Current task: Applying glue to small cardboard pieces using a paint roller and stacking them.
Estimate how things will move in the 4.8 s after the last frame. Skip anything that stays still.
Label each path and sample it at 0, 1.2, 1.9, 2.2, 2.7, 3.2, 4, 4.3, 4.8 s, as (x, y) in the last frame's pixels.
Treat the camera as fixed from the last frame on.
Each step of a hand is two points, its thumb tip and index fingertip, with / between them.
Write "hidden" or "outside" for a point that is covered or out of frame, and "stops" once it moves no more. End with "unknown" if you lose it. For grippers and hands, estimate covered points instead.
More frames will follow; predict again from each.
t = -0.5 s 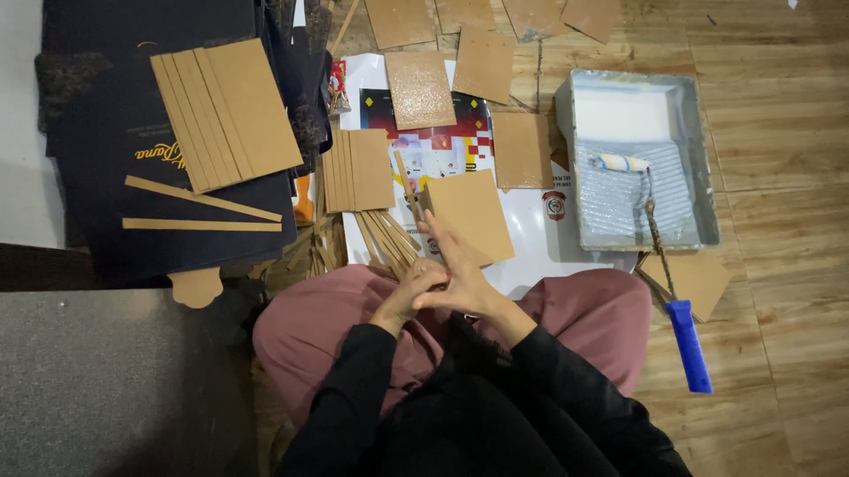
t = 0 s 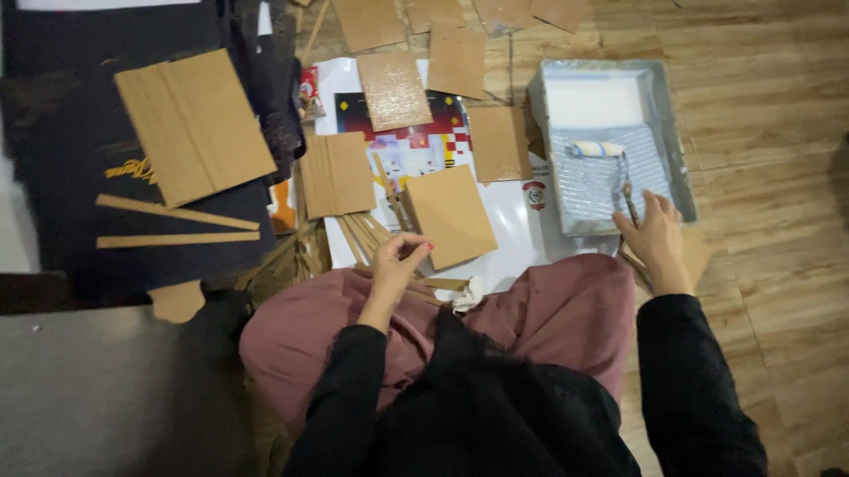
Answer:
paint roller with blue handle: (642, 238) (628, 221) (643, 226) stops
left hand: (431, 246)/(428, 237) (426, 251)/(429, 252) (378, 121)/(381, 117) (364, 110)/(363, 111) (371, 113)/(379, 118) (368, 99)/(368, 101) (453, 58)/(443, 58) (461, 52)/(436, 35) (447, 47)/(449, 49)
right hand: (614, 216)/(644, 191) (640, 249)/(637, 213) (597, 234)/(595, 204) (584, 233)/(582, 213) (583, 226)/(582, 207) (582, 223)/(582, 205) (580, 217)/(576, 204) stops

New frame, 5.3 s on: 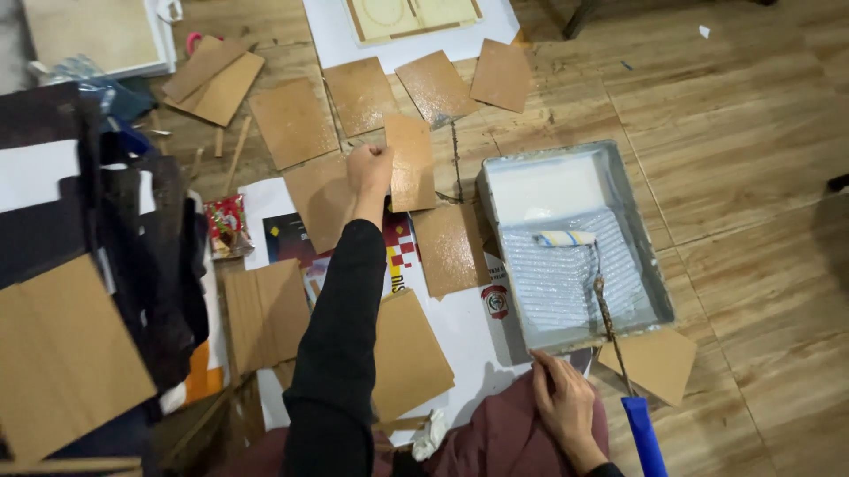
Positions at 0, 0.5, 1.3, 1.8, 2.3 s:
paint roller with blue handle: (612, 338) (612, 338) (612, 338) (620, 343) (622, 371)
small glue-coated cardboard rectangle: (410, 163) (425, 273) (398, 360) stops
left hand: (386, 155)/(386, 164) (376, 281)/(371, 289) (351, 392)/(350, 393) (401, 434)/(395, 438) (404, 429)/(400, 431)
right hand: (540, 367)/(534, 354) (547, 381)/(543, 368) (594, 382)/(588, 373) (625, 377)/(638, 350) (629, 428)/(617, 391)

